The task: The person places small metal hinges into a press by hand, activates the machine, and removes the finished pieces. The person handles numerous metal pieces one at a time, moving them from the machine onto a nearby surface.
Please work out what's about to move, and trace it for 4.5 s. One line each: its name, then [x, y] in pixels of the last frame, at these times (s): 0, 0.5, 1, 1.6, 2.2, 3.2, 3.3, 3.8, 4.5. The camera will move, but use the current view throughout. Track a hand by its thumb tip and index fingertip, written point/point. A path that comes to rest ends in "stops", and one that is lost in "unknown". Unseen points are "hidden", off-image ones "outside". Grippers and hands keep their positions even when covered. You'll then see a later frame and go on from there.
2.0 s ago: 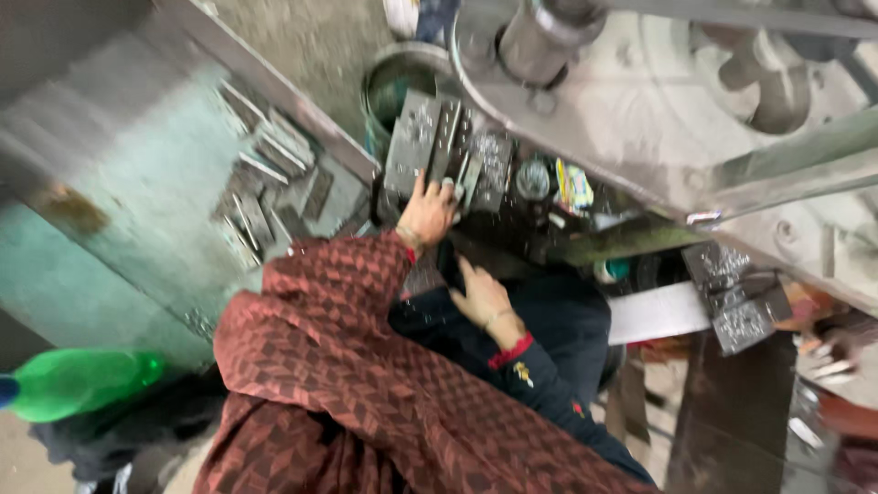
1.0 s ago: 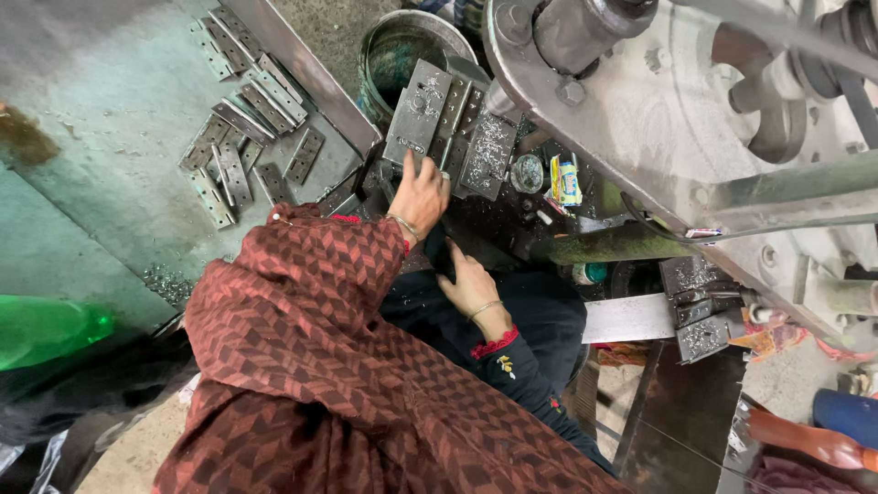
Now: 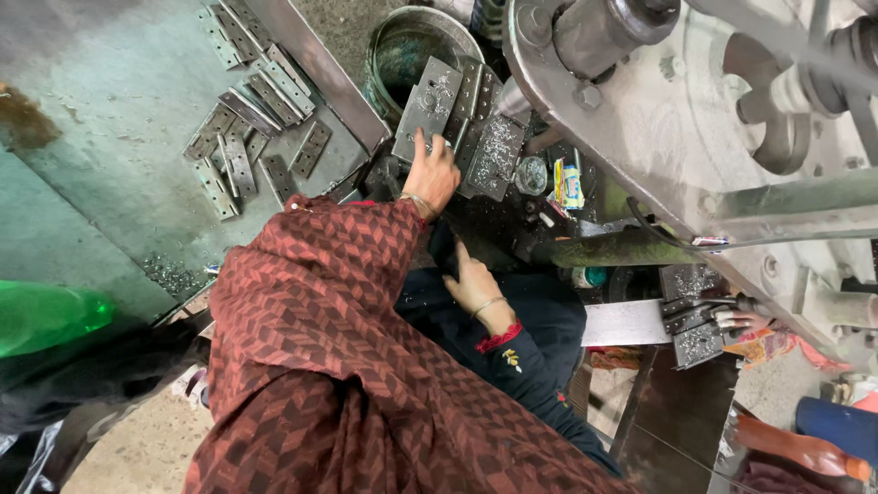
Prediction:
small steel hinge: [456, 141] [463, 141] [466, 131] [468, 113] [472, 105] [470, 106] [467, 113] [450, 186] [464, 200]
black press lever handle: [443, 247] [441, 252] [437, 262] [440, 252] [441, 250] [451, 264] [455, 266] [458, 289] [458, 288]
left hand: [451, 179]/[445, 171] [455, 171]/[449, 165] [454, 161]/[450, 153] [455, 155]/[452, 133] [455, 143]/[457, 122] [454, 143]/[455, 128] [453, 150]/[453, 134] [434, 227]/[427, 217] [445, 208]/[454, 191]
right hand: [446, 280]/[461, 238] [445, 287]/[463, 243] [441, 294]/[458, 249] [439, 288]/[456, 242] [442, 287]/[456, 240] [438, 293]/[453, 247] [440, 293]/[454, 246] [441, 298]/[452, 250] [444, 286]/[463, 248]

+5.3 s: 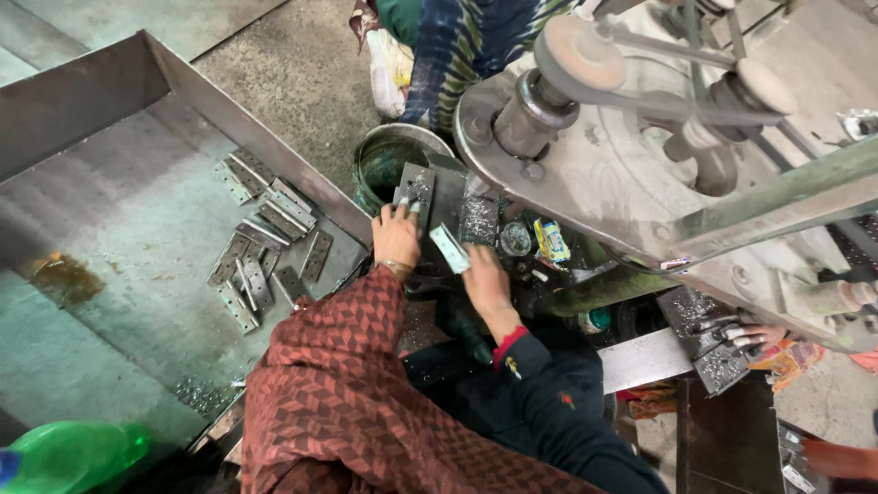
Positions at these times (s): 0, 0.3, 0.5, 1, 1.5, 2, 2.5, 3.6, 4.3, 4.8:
small steel hinge: [449, 248] [428, 223] [425, 214] [428, 212] [427, 205] [424, 195] [424, 185] [467, 194] stops
black press lever handle: [460, 318] [460, 318] [460, 318] [432, 308] [431, 310] [426, 311] [427, 310] [460, 308] [455, 302] [449, 300]
left hand: [413, 235]/[417, 214] [426, 242]/[425, 222] [432, 250]/[424, 233] [428, 238]/[425, 225] [427, 236]/[423, 227] [425, 222]/[423, 211] [428, 223]/[424, 209] [288, 241]/[274, 223] [278, 282]/[273, 274] [270, 291]/[253, 276]
right hand: [468, 270]/[469, 244] [442, 270]/[439, 240] [448, 293]/[452, 263] [445, 342]/[455, 297] [446, 345]/[454, 300] [441, 346]/[448, 303] [442, 346]/[450, 300] [439, 327]/[444, 299] stops

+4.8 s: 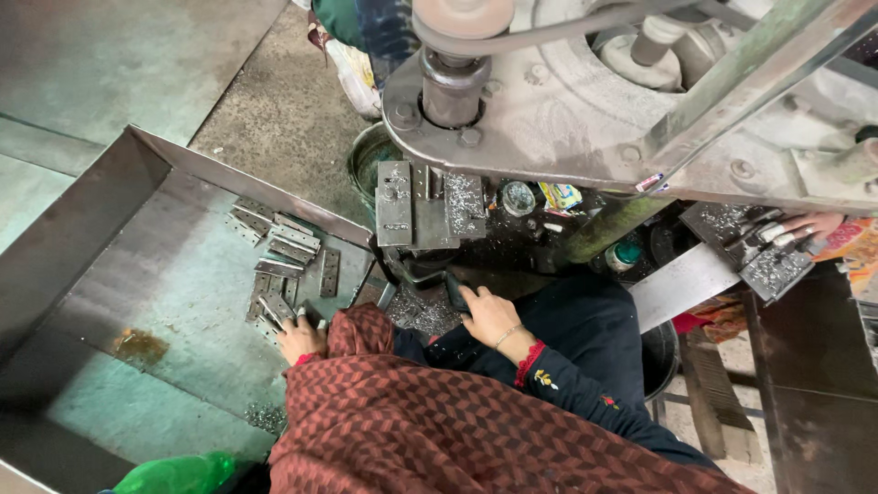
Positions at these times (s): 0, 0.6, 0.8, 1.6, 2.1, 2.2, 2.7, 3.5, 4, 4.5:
left hand: [318, 323]/[301, 314] [309, 318]/[300, 310] [289, 323]/[274, 313] [417, 332]/[416, 308] [439, 426]/[434, 394] [407, 443]/[394, 413] outside [505, 391]/[480, 379] [521, 437]/[488, 447] [503, 401]/[483, 372]
right hand: [465, 317]/[462, 287] [466, 324]/[459, 286] [466, 335]/[457, 295] [469, 372]/[466, 362] [463, 370]/[456, 358] [463, 368]/[455, 355] [459, 356]/[456, 344] [455, 357]/[452, 347] [460, 358]/[457, 347] [448, 361]/[446, 348]

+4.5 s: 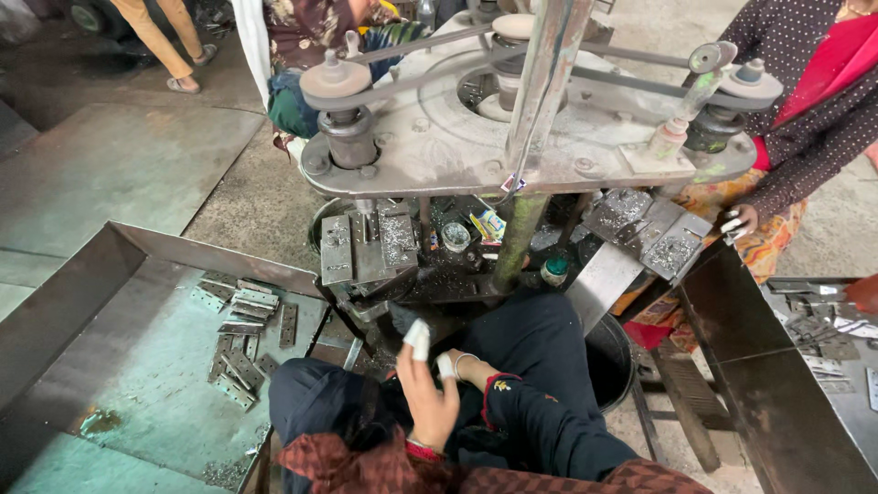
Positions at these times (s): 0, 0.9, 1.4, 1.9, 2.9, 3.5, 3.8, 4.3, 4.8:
black press lever handle: [405, 322] [405, 322] [405, 322] [405, 322] [405, 322] [405, 322] [405, 322] [428, 312] [434, 321]
left hand: [444, 363]/[419, 330] [409, 380]/[389, 355] [372, 385]/[365, 363] [364, 376]/[355, 356] [307, 321]/[301, 294] [321, 317]/[319, 295] [318, 339]/[313, 315] [335, 361]/[332, 357] [363, 373]/[360, 362]
right hand: [428, 385]/[428, 377] [432, 367]/[427, 356] [436, 342]/[430, 331] [439, 330]/[435, 319] [442, 321]/[438, 307] [448, 322]/[442, 310] [450, 325]/[444, 313] [435, 337]/[435, 322] [438, 330]/[437, 323]

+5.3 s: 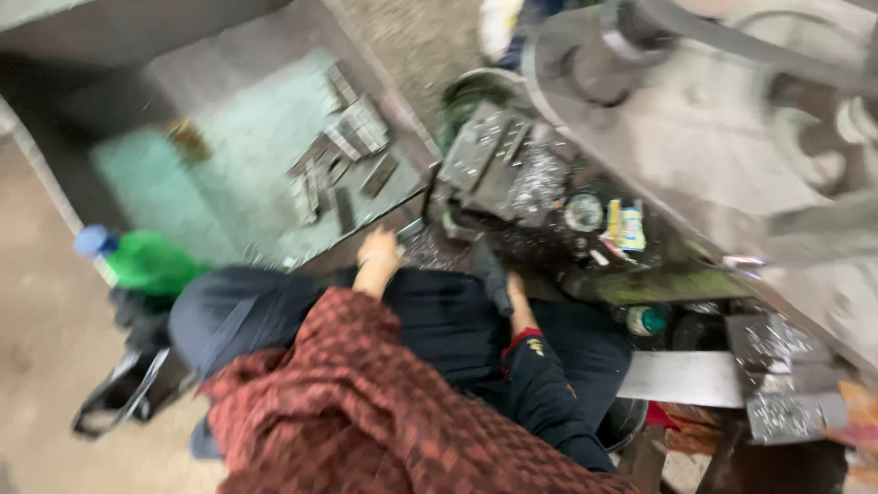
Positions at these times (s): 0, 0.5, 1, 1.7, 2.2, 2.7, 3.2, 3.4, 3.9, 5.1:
small steel hinge: [343, 210] [322, 200] [304, 191] [323, 158] [482, 152] [483, 148] [479, 153] [478, 156] [476, 171] [472, 139]
black press lever handle: [491, 274] [481, 274] [466, 255] [476, 259] [471, 262] [468, 257] [471, 261] [489, 279] [489, 279] [477, 272]
left hand: [396, 256]/[393, 239] [353, 207]/[338, 189] [342, 212]/[328, 194] [333, 186]/[317, 169] [471, 184]/[461, 162] [470, 191]/[486, 167] [475, 173]/[480, 153] [474, 175]/[477, 153] [471, 177]/[465, 156] [486, 193]/[482, 186]
right hand: [485, 265]/[486, 255] [514, 264]/[516, 252] [465, 278]/[469, 251] [470, 280]/[481, 250] [466, 285]/[482, 247] [464, 282]/[481, 246] [466, 275]/[480, 245] [471, 246]/[482, 223] [478, 226]/[486, 202] [471, 292]/[487, 256]

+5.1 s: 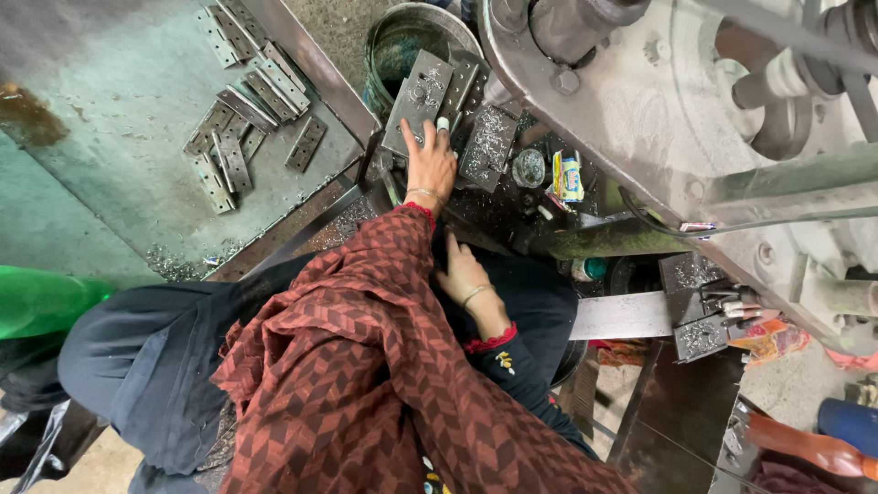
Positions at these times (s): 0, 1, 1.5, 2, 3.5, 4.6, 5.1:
small steel hinge: [451, 130] [454, 115] [455, 108] [460, 99] [467, 92] [449, 164] [463, 168]
left hand: [447, 164]/[441, 155] [446, 165]/[438, 158] [447, 161]/[442, 143] [449, 146]/[444, 132] [454, 131]/[451, 117] [426, 192]/[426, 176] [432, 158]/[435, 145]
right hand: [437, 273]/[450, 232] [437, 268]/[457, 226] [430, 275]/[451, 237] [439, 271]/[457, 234] [438, 270]/[459, 234] [437, 273]/[457, 228] [487, 189]/[496, 172]

